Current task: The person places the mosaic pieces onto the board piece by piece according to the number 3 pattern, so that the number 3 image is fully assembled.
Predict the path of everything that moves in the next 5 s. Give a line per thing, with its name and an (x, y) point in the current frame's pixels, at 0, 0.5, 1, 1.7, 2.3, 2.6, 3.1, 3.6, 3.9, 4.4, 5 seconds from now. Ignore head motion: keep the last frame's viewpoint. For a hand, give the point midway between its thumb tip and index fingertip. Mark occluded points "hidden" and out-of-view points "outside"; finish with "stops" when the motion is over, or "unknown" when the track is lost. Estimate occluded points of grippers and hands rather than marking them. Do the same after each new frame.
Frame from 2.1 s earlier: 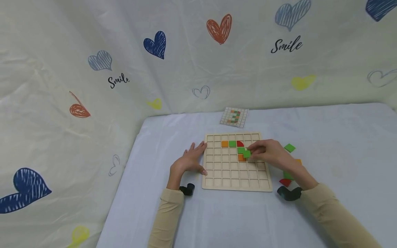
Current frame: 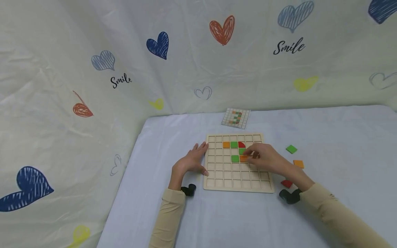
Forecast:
green square tile: (291, 176) (291, 176) (291, 176) (292, 176) (290, 174) (283, 170) (269, 166) (257, 164) (250, 166) (245, 165) (245, 167)
right hand: (251, 159) (268, 163) (286, 165) (296, 178) (294, 172) (290, 170) (277, 168) (264, 166) (258, 167) (252, 167) (252, 167)

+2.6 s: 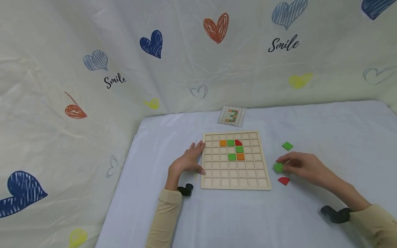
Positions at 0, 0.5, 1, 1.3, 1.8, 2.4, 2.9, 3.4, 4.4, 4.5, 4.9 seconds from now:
green square tile: (279, 167) (265, 164) (253, 162) (247, 164) (242, 164) stops
red quarter-circle tile: (284, 180) (284, 180) (284, 180) (284, 180) (284, 180) (284, 180) (284, 180) (284, 180) (281, 178) (281, 178) (277, 174)
right hand: (286, 167) (273, 165) (260, 164) (254, 165) (248, 165) (248, 165) (259, 160) (268, 164) (289, 182) (289, 182) (283, 178)

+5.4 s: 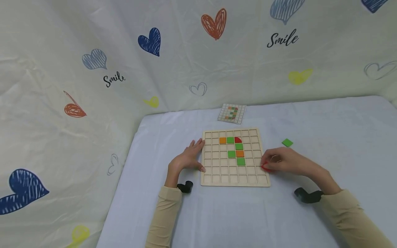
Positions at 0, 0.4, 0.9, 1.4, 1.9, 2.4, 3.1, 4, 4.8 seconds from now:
red quarter-circle tile: (266, 167) (258, 161) (249, 165) (244, 169) stops
right hand: (270, 167) (263, 163) (253, 167) (248, 171) (248, 170) (250, 169) (268, 155) (288, 144) (295, 147)

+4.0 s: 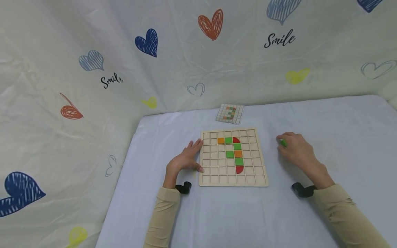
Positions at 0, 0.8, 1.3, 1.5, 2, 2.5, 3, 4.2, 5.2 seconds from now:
green square tile: (283, 143) (284, 145) (284, 145) (280, 144) (268, 146) (260, 149) (252, 152) (242, 160) (230, 169)
right hand: (286, 144) (292, 147) (288, 146) (286, 146) (274, 146) (266, 150) (258, 152) (250, 161) (236, 171)

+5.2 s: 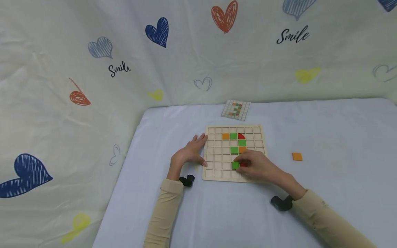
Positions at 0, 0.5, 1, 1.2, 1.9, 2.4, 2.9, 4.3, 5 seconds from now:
orange square tile: (297, 156) (297, 156) (297, 156) (297, 156) (297, 156) (297, 156) (298, 155) (268, 158) (249, 159)
right hand: (241, 167) (241, 168) (245, 167) (251, 166) (278, 160) (295, 157) (301, 159) (275, 159) (258, 161)

